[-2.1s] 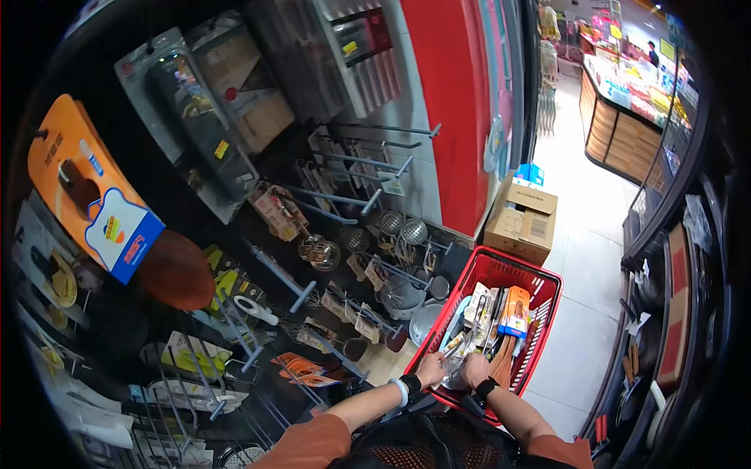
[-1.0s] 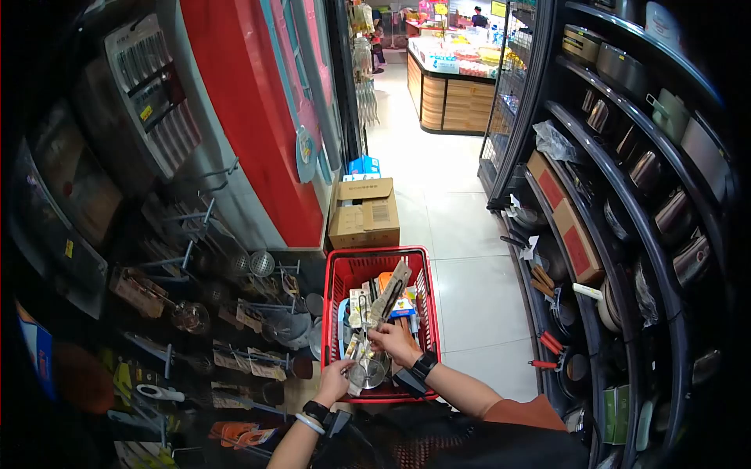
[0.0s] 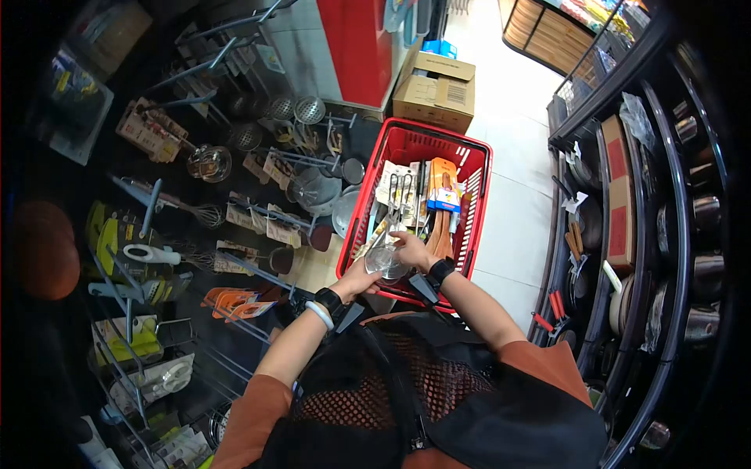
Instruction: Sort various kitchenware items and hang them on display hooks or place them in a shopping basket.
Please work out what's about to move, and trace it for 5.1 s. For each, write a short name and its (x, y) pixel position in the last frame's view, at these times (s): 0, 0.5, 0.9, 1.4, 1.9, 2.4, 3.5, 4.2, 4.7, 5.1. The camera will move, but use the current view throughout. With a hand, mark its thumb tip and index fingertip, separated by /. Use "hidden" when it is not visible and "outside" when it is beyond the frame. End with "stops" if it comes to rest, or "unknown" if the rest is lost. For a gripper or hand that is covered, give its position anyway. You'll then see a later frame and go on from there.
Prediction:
mesh skimmer with card label: (388, 230) (393, 229) (392, 233) (403, 226) (358, 203) (335, 195) (328, 170) (327, 163) (338, 162) (338, 162)
left hand: (380, 272)/(381, 260) (383, 268)/(380, 255) (380, 272)/(378, 259) (363, 266)/(363, 241) (364, 217)/(348, 176) (330, 196)/(326, 195) (314, 174)/(312, 180) (310, 172)/(298, 175) (328, 182)/(324, 166) (322, 184)/(316, 169)
right hand: (392, 251)/(390, 232) (399, 258)/(396, 243) (396, 262)/(395, 253) (405, 213)/(407, 217) (344, 212)/(343, 210) (330, 216)/(351, 181) (313, 199)/(337, 158) (390, 205)/(399, 185) (401, 217)/(411, 204) (398, 210)/(403, 204)

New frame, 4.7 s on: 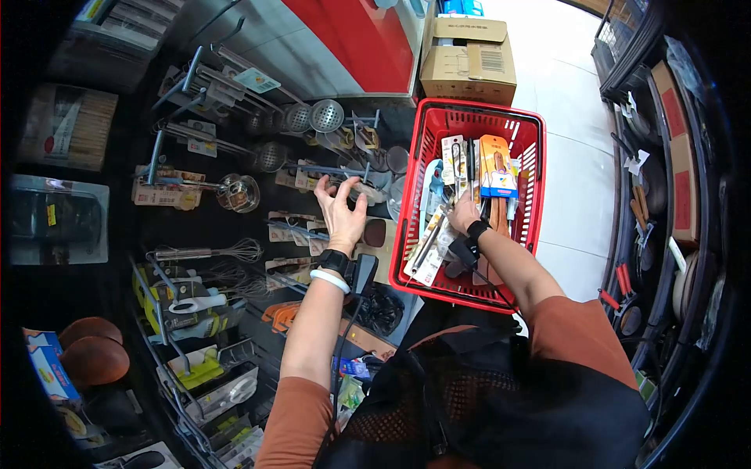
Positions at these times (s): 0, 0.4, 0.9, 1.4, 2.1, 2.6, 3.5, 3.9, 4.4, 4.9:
mesh skimmer with card label: (361, 190) (361, 190) (354, 186) (347, 185) hidden hidden hidden hidden hidden hidden
mesh skimmer with card label: (458, 188) (457, 195) (469, 193) (445, 206) (366, 209) (364, 200) (354, 191) (362, 189) stops
left hand: (361, 193)/(353, 178) (357, 194)/(348, 179) (354, 194)/(322, 176) (346, 192)/(318, 177) (357, 212)/(352, 198) (361, 197)/(358, 187) (342, 180)/(337, 180) (356, 213)/(344, 194) (363, 211)/(361, 207) (362, 209)/(361, 203)
right hand: (454, 208)/(463, 191) (446, 206)/(452, 198) (460, 215)/(465, 207) (412, 207)/(411, 205) (377, 223)/(383, 217) (367, 223)/(377, 171) (402, 221)/(405, 192) (489, 225)/(492, 208) (497, 221)/(509, 213) (496, 221)/(503, 212)

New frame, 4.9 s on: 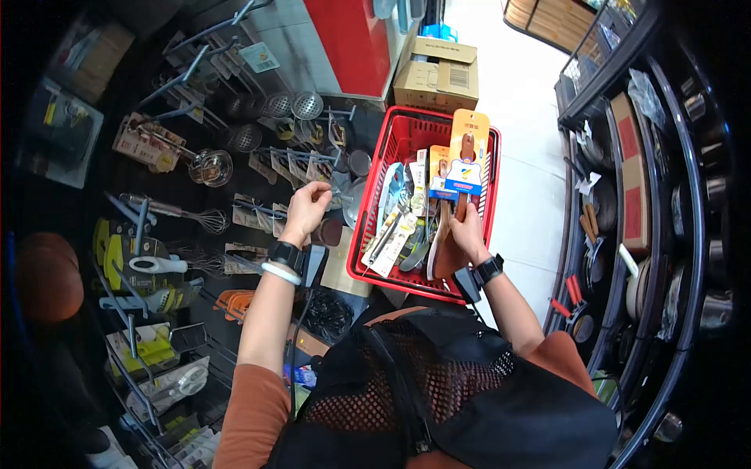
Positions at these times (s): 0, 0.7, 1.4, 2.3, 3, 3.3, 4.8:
wooden spatula with orange card: (462, 190) (295, 269) (287, 328) (302, 335) (295, 327) (273, 318) (273, 318)
wooden spatula with orange card: (440, 191) (440, 191) (440, 191) (440, 191) (440, 191) (440, 191) (295, 280)
left hand: (329, 192)/(328, 187) (302, 248)/(290, 232) (300, 319)/(296, 310) (288, 350)/(275, 335) (275, 335)/(272, 331) (261, 334)/(260, 326) (273, 300)/(239, 281)
right hand: (452, 214)/(459, 207) (340, 276)/(336, 272) (320, 315)/(322, 312) (327, 330)/(336, 314) (305, 326)/(308, 310) (321, 307)/(321, 300) (317, 311)/(309, 301)

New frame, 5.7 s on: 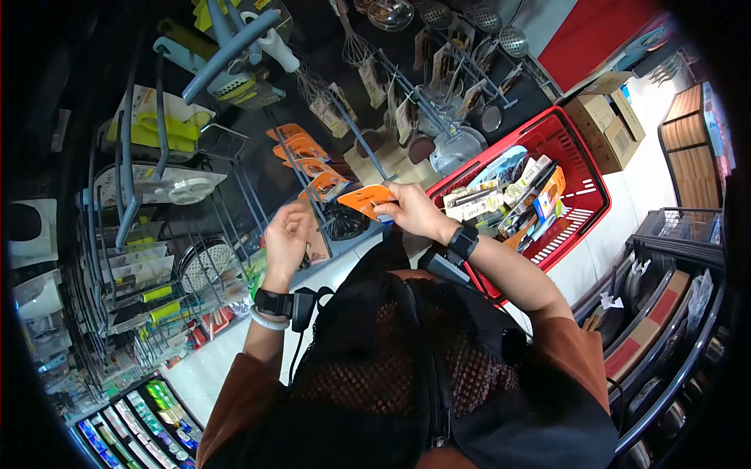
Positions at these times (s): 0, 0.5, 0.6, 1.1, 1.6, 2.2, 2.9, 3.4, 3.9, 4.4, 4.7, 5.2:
wooden spatula with orange card: (374, 205) (341, 210) (337, 211) (338, 210) (336, 195) stops
wooden spatula with orange card: (544, 208) (544, 208) (544, 208) (544, 208) (544, 208) (536, 214) (501, 155) (366, 192) (379, 210) (356, 216) (344, 212) (344, 212)
left hand: (309, 219)/(307, 209) (319, 216)/(316, 200) (317, 215)/(316, 203) (316, 212)/(318, 195) (311, 201)/(319, 193) (313, 193)/(316, 185) (307, 201)/(307, 184) (345, 199)/(336, 175) (358, 216)/(357, 206) (316, 209)/(312, 192) (310, 207)/(312, 198) (316, 216)/(318, 208)
right hand: (377, 206)/(376, 193) (346, 214)/(351, 204) (343, 215)/(347, 206) (342, 212)/(346, 203) (385, 218)/(383, 202) (521, 223)/(532, 226) (462, 205)/(462, 196) (398, 229)/(400, 216) (385, 218)/(380, 199) (372, 222)/(370, 210) (356, 219)/(354, 205) (357, 218)/(357, 205)

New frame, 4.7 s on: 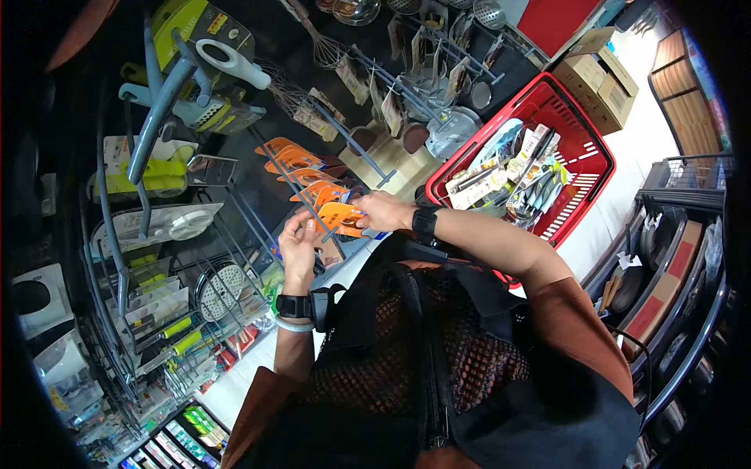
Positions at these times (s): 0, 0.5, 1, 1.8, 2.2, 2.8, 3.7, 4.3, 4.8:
wooden spatula with orange card: (346, 218) (346, 218) (345, 208) (335, 203) stops
black-handled utensil with beige card: (534, 158) (534, 158) (534, 158) (534, 158) (534, 158) (533, 171) (414, 139) (418, 171) (414, 185)
left hand: (311, 219)/(312, 209) (319, 226)/(320, 218) (310, 215)/(311, 206) (334, 190)/(334, 174) (342, 193)/(342, 178) (343, 193)/(343, 180) (431, 168)/(421, 155) (407, 175)/(407, 169) (409, 193)/(410, 175)
right hand: (360, 223)/(356, 209) (360, 221)/(359, 207) (372, 218)/(368, 194) (476, 186)/(476, 167) (485, 188)/(482, 171) (514, 193)/(524, 191) (432, 199)/(424, 179) (424, 180)/(443, 136) (425, 192)/(424, 162)

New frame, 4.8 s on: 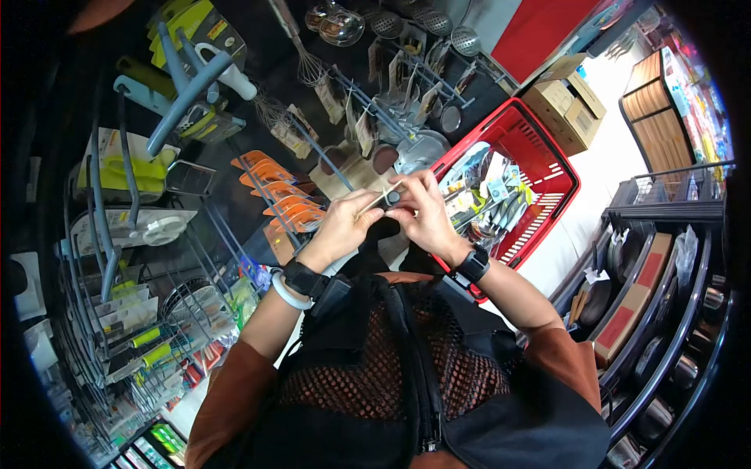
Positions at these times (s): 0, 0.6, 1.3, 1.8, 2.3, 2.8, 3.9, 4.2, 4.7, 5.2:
black-handled utensil with beige card: (385, 199) (360, 209) (357, 198) (352, 194) (350, 199) (338, 183) (345, 168) stops
gray-handled whisk with label: hidden hidden hidden hidden hidden hidden (484, 211) (487, 211) (514, 198) (448, 167)
left hand: (379, 209)/(381, 191) (335, 204)/(335, 182) (341, 187)/(342, 182) (339, 184)/(341, 175) (338, 185)/(341, 172) (337, 171)/(327, 154) (328, 170)/(319, 140) (352, 189)/(354, 163) (392, 190)/(400, 173) (456, 160)/(451, 138)
right hand: (394, 208)/(394, 179) (374, 208)/(367, 187) (367, 194)/(370, 165) (364, 188)/(361, 175) (359, 192)/(356, 178) (346, 179)/(342, 166) (485, 206)/(492, 203) (488, 205)/(493, 209) (508, 193)/(511, 187) (446, 189)/(456, 164)

